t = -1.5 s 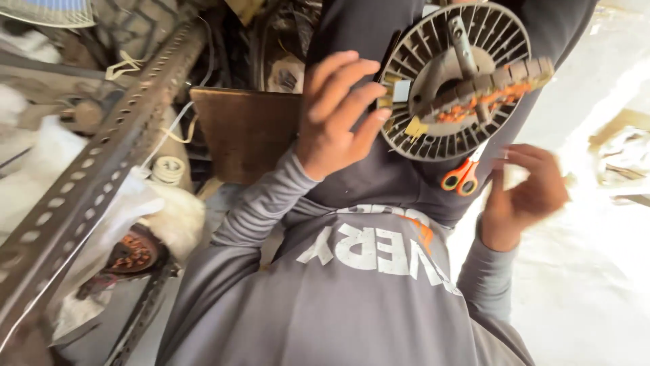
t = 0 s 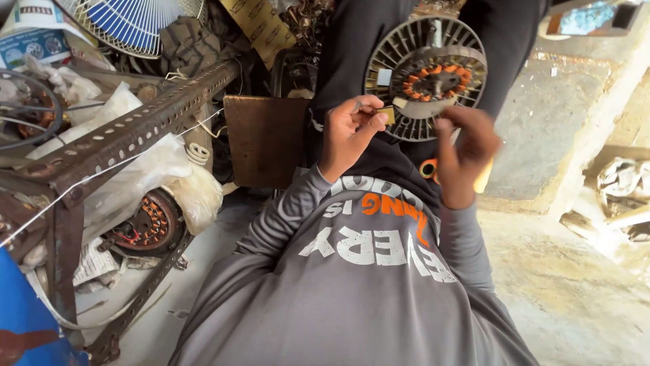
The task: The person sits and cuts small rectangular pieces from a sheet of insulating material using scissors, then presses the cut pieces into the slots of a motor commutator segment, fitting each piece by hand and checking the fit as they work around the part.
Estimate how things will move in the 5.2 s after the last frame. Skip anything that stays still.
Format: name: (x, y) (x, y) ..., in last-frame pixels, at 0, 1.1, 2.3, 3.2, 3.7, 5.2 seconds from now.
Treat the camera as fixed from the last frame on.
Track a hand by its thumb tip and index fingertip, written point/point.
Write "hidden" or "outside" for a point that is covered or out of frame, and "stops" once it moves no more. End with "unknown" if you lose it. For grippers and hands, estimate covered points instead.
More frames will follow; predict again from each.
orange-handled scissors: (431, 168) (437, 163) (401, 183) (444, 147) (439, 136) (439, 136)
small yellowish insulation piece: (386, 116) (367, 129) (395, 152) (388, 152) (402, 165) (405, 188)
left hand: (383, 117)/(380, 105) (368, 131)/(368, 123) (390, 157)/(392, 150) (382, 154)/(380, 145) (396, 172)/(396, 167) (404, 186)/(393, 176)
right hand: (440, 120)/(446, 112) (428, 179)/(449, 155) (395, 210)/(398, 177) (444, 165)/(449, 147) (406, 168)/(405, 167) (405, 185)/(406, 183)

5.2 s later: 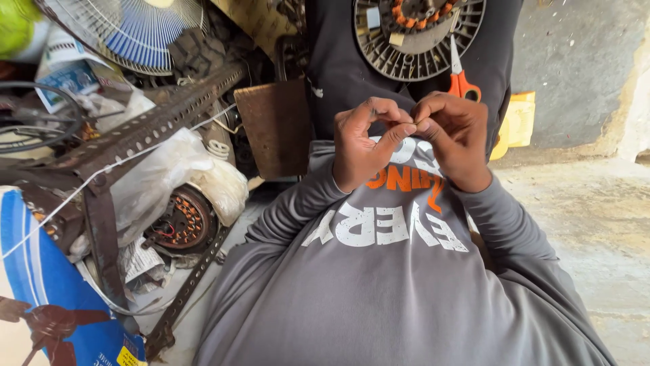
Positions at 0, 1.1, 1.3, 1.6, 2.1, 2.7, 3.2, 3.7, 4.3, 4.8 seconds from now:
small yellowish insulation piece: (415, 125) (415, 110) (411, 101) (405, 102) (405, 105) (407, 118) (408, 118) (411, 114) (413, 112) (410, 118)
left hand: (413, 122)/(398, 114) (416, 111)/(403, 91) (410, 107)/(397, 100) (392, 97)/(379, 101) (403, 107)/(399, 107) (400, 115)/(397, 112) (404, 114)/(400, 115) (406, 111)/(407, 110) (417, 114)/(407, 109) (408, 111)/(412, 106)
right hand: (415, 122)/(417, 122) (420, 102)/(422, 101) (412, 107)/(416, 103) (406, 113)/(410, 105) (409, 107)/(409, 98) (423, 113)/(414, 109) (414, 116)/(412, 112) (420, 114)/(419, 111) (415, 110)/(417, 111) (419, 117)/(400, 101)

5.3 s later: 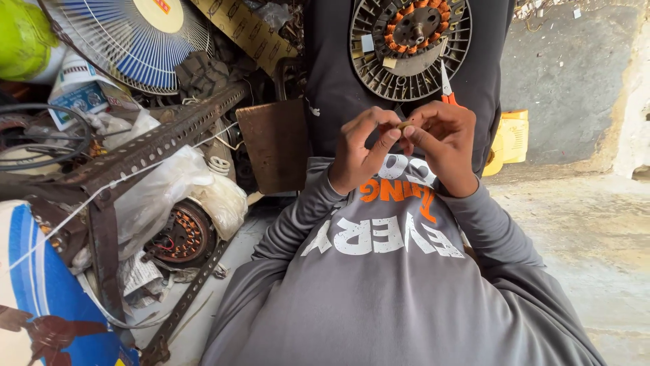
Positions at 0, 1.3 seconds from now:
left hand: (397, 128)/(394, 122) (371, 106)/(366, 111)
right hand: (405, 127)/(409, 126) (374, 111)/(375, 98)

